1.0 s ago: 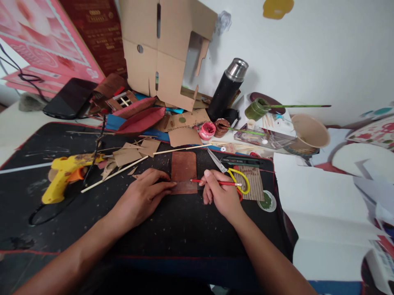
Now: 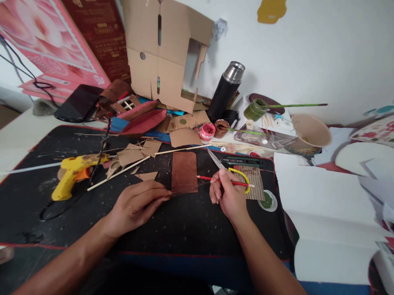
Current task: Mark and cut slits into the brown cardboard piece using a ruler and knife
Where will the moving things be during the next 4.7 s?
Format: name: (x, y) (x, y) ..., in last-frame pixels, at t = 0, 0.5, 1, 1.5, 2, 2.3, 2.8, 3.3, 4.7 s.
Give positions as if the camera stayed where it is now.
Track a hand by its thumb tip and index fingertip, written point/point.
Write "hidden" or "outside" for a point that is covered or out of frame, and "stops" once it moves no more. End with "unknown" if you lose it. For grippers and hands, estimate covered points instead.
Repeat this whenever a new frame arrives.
red pencil: (225, 181) (221, 189) (220, 188) (216, 189) (216, 188) (215, 189) (211, 195) (207, 198) (205, 197)
clear plastic ruler: (174, 193) (180, 202) (180, 205) stops
left hand: (165, 196)/(172, 194) (174, 205)/(176, 203) (176, 204)/(174, 204) (176, 202)/(174, 204) (175, 201)/(174, 203) (173, 195)/(178, 194) stops
right hand: (221, 169)/(212, 182) (215, 177)/(207, 191) (211, 174)/(203, 186) (208, 176)/(201, 190) (206, 176)/(199, 189) (206, 176)/(199, 189) (200, 184)/(194, 196) (192, 189)/(186, 200) (190, 188)/(185, 199)

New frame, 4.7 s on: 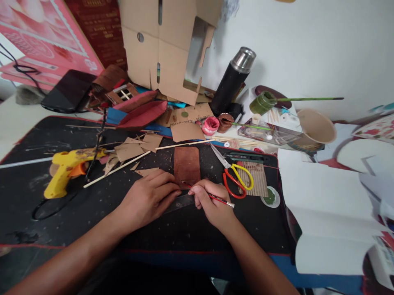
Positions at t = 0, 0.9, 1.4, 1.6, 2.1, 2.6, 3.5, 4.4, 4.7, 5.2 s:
red pencil: (210, 195) (210, 195) (226, 189) (222, 189) (218, 188) (220, 189) (223, 174) (219, 140) stops
clear plastic ruler: (180, 202) (180, 202) (180, 202) (180, 202) (180, 202) (180, 202) (180, 202) (180, 202) (180, 202) (193, 196)
dark green utility knife: (246, 157) (246, 157) (246, 157) (246, 157) (246, 157) (246, 157) (246, 157) (240, 157) (244, 158) (249, 170)
left hand: (177, 191)/(182, 190) (178, 190)/(183, 191) (178, 189)/(180, 191) (177, 189)/(181, 190) (177, 189)/(180, 191) (178, 190)/(181, 192) (174, 190)/(175, 195) (175, 188)/(175, 194) (177, 192)/(178, 195) (176, 203)/(178, 200)
right hand: (195, 185)/(189, 196) (194, 186)/(189, 196) (220, 175)/(210, 189) (215, 177)/(205, 190) (211, 178)/(202, 189) (215, 179)/(204, 189) (215, 170)/(209, 170) (244, 161)/(243, 153) (245, 163)/(247, 156) (249, 167)/(252, 169)

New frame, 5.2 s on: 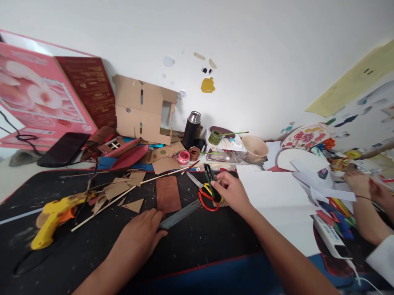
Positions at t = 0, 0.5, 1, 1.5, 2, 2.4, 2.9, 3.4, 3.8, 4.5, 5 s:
clear plastic ruler: (176, 218) (178, 198) (190, 178) (189, 182) stops
dark green utility knife: (212, 183) (215, 201) (208, 213) (200, 206) (195, 207) (194, 208) (183, 190) (183, 188) (183, 189) (181, 193) (182, 194)
reddish-brown cardboard rectangle: (168, 194) (168, 194) (168, 194) (167, 192) (158, 198) (157, 197) (156, 197) (154, 199) (163, 199) stops
left hand: (161, 228)/(163, 224) (167, 197)/(168, 202) (186, 174)/(190, 166) (181, 214)/(185, 202) (156, 220)/(163, 206) (147, 213)/(148, 197) (144, 215)/(147, 197) (146, 217)/(147, 194) (151, 214)/(158, 201) (161, 206)/(164, 192) (159, 207)/(164, 196)
right hand: (211, 180)/(216, 182) (216, 195)/(216, 197) (209, 206)/(206, 210) (199, 194)/(194, 202) (195, 198)/(195, 203) (193, 199)/(193, 205) (182, 182)/(184, 190) (183, 182)/(185, 186) (183, 184)/(184, 189) (181, 189)/(181, 194) (183, 189)/(181, 197)

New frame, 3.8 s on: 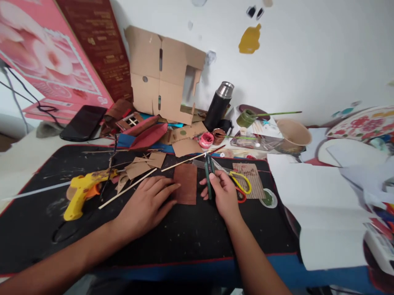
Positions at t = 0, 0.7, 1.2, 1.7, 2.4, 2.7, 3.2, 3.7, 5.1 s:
dark green utility knife: (209, 177) (207, 182) (207, 183) (207, 182) (206, 185) (205, 186) (206, 186) (204, 188) (202, 190)
left hand: (174, 198)/(180, 185) (183, 191)/(186, 176) (181, 191)/(186, 181) (183, 192)/(187, 181) (180, 194)/(191, 189) (179, 190)/(185, 188) (188, 207)/(195, 189) (189, 205)/(196, 191) (176, 186)/(178, 189)
right hand: (209, 172)/(209, 176) (208, 177)/(206, 182) (209, 177)/(205, 185) (209, 177)/(205, 184) (207, 181)/(205, 186) (205, 180)/(205, 186) (207, 181)/(206, 186) (205, 184)/(205, 187) (202, 188)/(202, 188)

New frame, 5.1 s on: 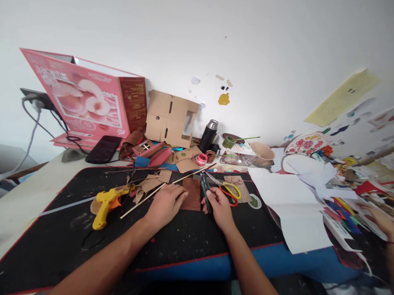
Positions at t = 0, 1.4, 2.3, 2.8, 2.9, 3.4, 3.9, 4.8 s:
left hand: (186, 192)/(186, 196) (187, 205)/(188, 195) (192, 209)/(195, 195) (192, 204)/(194, 195) (192, 204)/(195, 197) (198, 218)/(202, 200) (192, 203)/(195, 204) (189, 208)/(192, 203)
right hand: (206, 190)/(205, 194) (208, 190)/(206, 194) (207, 191)/(205, 194) (207, 191)/(205, 194) (206, 191)/(205, 194) (206, 191)/(204, 194) (206, 192)/(204, 194) (213, 185)/(212, 192)

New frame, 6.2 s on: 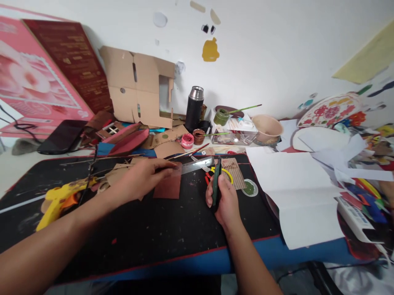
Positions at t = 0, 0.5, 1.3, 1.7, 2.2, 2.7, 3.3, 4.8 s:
clear plastic ruler: (188, 168) (184, 181) (126, 147) (154, 186) (162, 190) (170, 181) (173, 193) (168, 177)
dark green utility knife: (216, 182) (216, 185) (213, 192) (212, 192) (214, 193) (217, 190) (215, 189) (206, 198)
left hand: (174, 169)/(179, 167) (164, 186)/(175, 181) (156, 169)/(155, 167) (177, 187)/(171, 189) (187, 193)/(185, 186) (136, 163)/(157, 165) (160, 197)/(165, 188) (162, 171)/(162, 172)
right hand: (220, 173)/(211, 181) (213, 177)/(209, 177) (205, 185)/(206, 190) (206, 185)/(202, 188) (205, 186)/(205, 189) (207, 182)/(210, 187) (207, 181)/(208, 187) (194, 194)/(200, 199)

